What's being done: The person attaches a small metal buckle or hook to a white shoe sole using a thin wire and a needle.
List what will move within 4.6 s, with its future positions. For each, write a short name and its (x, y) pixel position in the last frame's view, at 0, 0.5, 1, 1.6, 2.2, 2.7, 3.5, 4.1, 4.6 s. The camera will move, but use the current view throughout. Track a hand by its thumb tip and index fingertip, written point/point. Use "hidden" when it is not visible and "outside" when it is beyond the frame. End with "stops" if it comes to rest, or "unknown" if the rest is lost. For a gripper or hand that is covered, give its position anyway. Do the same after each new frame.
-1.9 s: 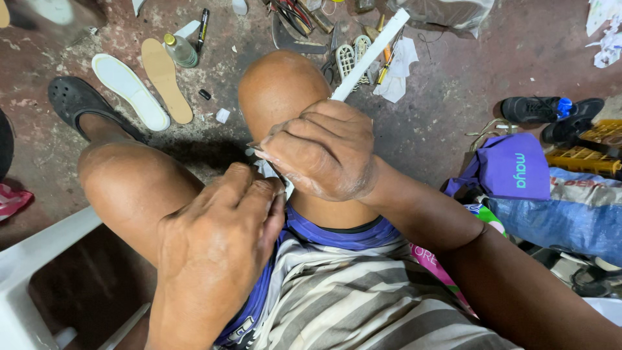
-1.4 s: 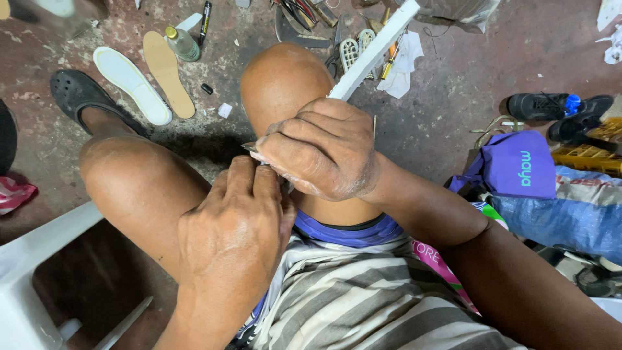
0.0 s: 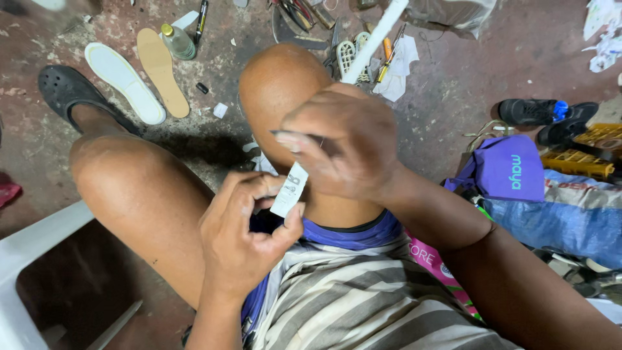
white shoe sole with dark lettering: (346, 82) (340, 102) (334, 99) (335, 101) (328, 100) (328, 100) (317, 101) stops
small metal blade: (277, 133) (313, 185) (311, 181) (311, 182) (309, 179) (309, 180) (303, 180) (301, 179) (298, 178)
right hand: (280, 135)/(292, 127) (326, 189)/(331, 184) (321, 189)/(330, 185) (322, 187)/(327, 185) (317, 182)/(325, 183) (320, 183)/(325, 183) (314, 184)/(318, 181) (312, 184)/(316, 182) (309, 184)/(314, 182)

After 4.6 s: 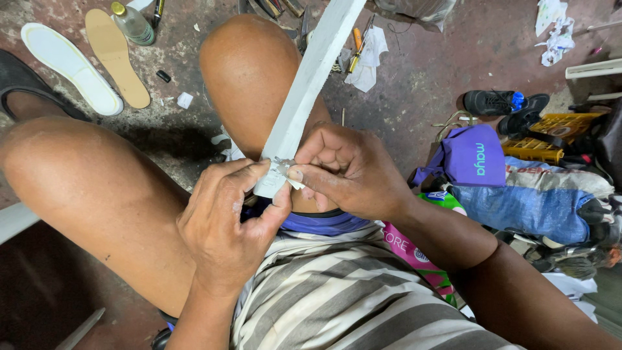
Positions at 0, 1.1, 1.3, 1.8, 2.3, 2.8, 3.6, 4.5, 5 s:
white shoe sole with dark lettering: (307, 86) (336, 86) (334, 83) (341, 73) (341, 71) (337, 76) (336, 74) (291, 131) (175, 203)
small metal blade: (285, 167) (268, 93) (259, 96) (256, 95) (260, 103) (254, 102) (252, 102) (210, 192) (321, 84)
left hand: (288, 181)/(260, 164) (277, 182)/(257, 164) (266, 175)/(260, 166) (252, 178)/(272, 150) (273, 174)/(255, 162) (273, 167)/(258, 166) (252, 176)/(237, 174) (273, 241)/(295, 201) (285, 195)/(247, 173)
right hand: (296, 173)/(301, 171) (275, 101)/(288, 87) (274, 105)/(279, 87) (271, 103)/(275, 85) (269, 105)/(271, 94) (267, 108)/(266, 98) (262, 104)/(267, 89) (237, 184)/(238, 162) (331, 90)/(332, 83)

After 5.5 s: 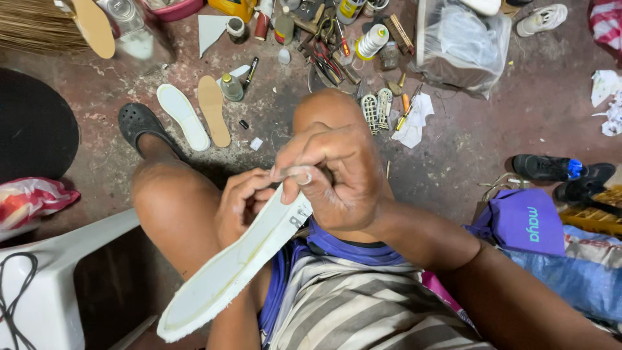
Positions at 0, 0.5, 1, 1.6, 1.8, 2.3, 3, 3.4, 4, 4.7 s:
white shoe sole with dark lettering: (238, 261) (244, 257) (243, 244) (236, 243) stops
small metal blade: (282, 175) (212, 181) (283, 167) (251, 201) stops
left hand: (277, 203)/(264, 184) (208, 184)/(258, 161) (227, 182)/(259, 146) (216, 176)/(253, 146) (220, 173)/(253, 146) (221, 175)/(251, 147) (220, 172)/(248, 147) (222, 171)/(247, 146) (229, 168)/(251, 145) (226, 172)/(253, 147)
right hand: (298, 172)/(305, 153) (222, 173)/(235, 153) (290, 169)/(291, 155) (263, 201)/(261, 190) (257, 202)/(254, 190) (259, 202)/(252, 191) (260, 199)/(249, 188) stops

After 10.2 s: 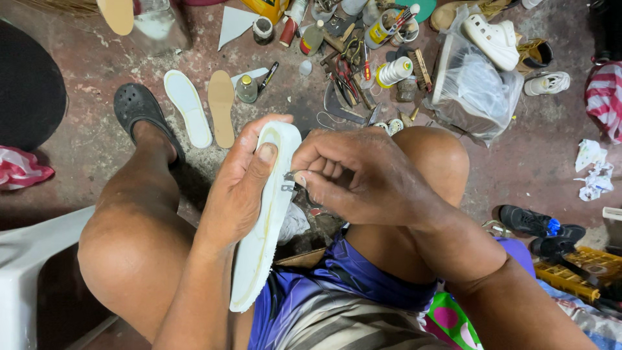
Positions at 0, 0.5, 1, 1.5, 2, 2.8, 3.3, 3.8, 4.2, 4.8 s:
small metal blade: (291, 176) (292, 177) (293, 175) (292, 174) (296, 161) (286, 177) (286, 178) (290, 178) (288, 179) (296, 95)
left hand: (272, 146)/(288, 122) (273, 144)/(293, 125) (265, 145)/(291, 122) (264, 145)/(290, 121) (249, 142)/(288, 122) (261, 146)/(286, 123) (265, 145)/(287, 125) (269, 147)/(286, 125) (268, 146)/(287, 126) (265, 144)/(297, 125)
right hand: (303, 176)/(302, 171) (303, 178)/(299, 168) (307, 180)/(307, 171) (304, 179)/(304, 170) (308, 166)/(308, 159) (298, 179)/(294, 169) (299, 180)/(296, 170) (300, 177)/(295, 168) (300, 177)/(297, 171) (303, 95)/(313, 94)

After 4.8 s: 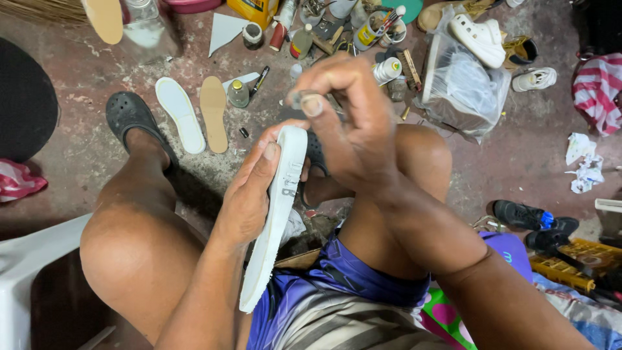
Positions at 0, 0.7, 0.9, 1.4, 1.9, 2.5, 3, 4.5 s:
white shoe sole with dark lettering: (274, 218) (300, 208) (308, 212) (335, 247) (358, 264) (359, 270) (349, 272) (321, 242)
small metal blade: (299, 99) (261, 92) (251, 96) (243, 131) (259, 148) (252, 161) (248, 177) (257, 148)
left hand: (269, 147)/(299, 129) (277, 199)/(267, 191) (289, 201)/(281, 192) (299, 229)/(292, 228) (320, 241)/(320, 240) (316, 251)/(312, 253) (313, 250)/(304, 249) (302, 231)/(290, 227)
right hand: (306, 99)/(314, 98) (273, 96)/(279, 93) (265, 105)/(274, 99) (255, 137)/(262, 127) (267, 157)/(275, 151) (262, 166)/(269, 160) (257, 177)/(264, 170) (264, 155)/(271, 147)

